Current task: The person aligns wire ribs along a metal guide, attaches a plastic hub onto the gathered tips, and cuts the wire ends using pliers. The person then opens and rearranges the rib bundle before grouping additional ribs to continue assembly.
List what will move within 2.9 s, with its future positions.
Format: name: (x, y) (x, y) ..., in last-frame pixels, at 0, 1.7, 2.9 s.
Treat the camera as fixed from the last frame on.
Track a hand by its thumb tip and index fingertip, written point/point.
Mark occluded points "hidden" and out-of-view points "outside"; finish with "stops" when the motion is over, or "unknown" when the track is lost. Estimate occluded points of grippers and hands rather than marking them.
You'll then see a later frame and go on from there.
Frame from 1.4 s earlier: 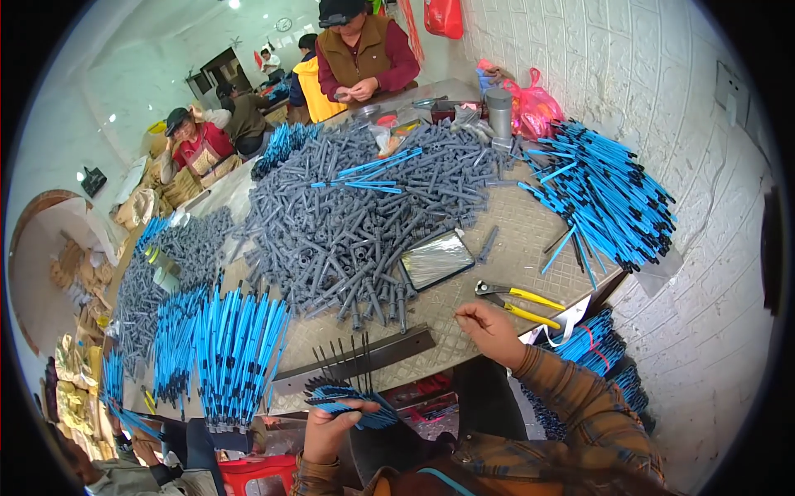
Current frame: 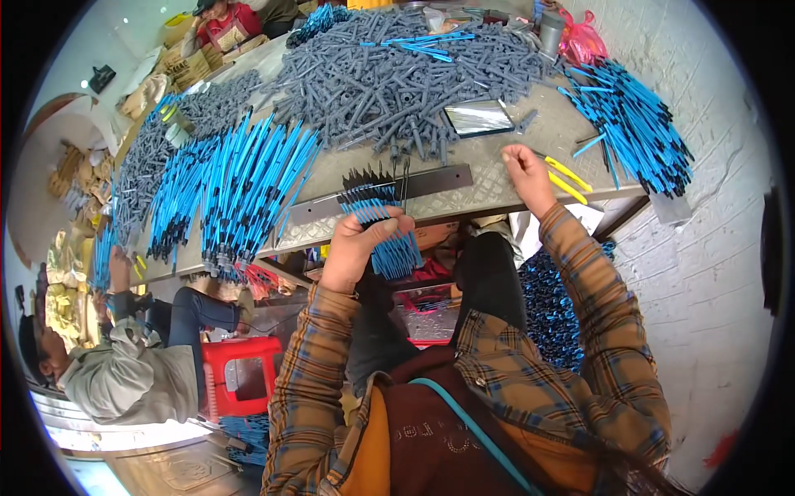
left hand: (391, 225)/(398, 214) (399, 240)/(410, 231) (403, 245)/(414, 236)
right hand: (505, 156)/(502, 151) (414, 199)/(394, 186) (401, 202)/(389, 190)

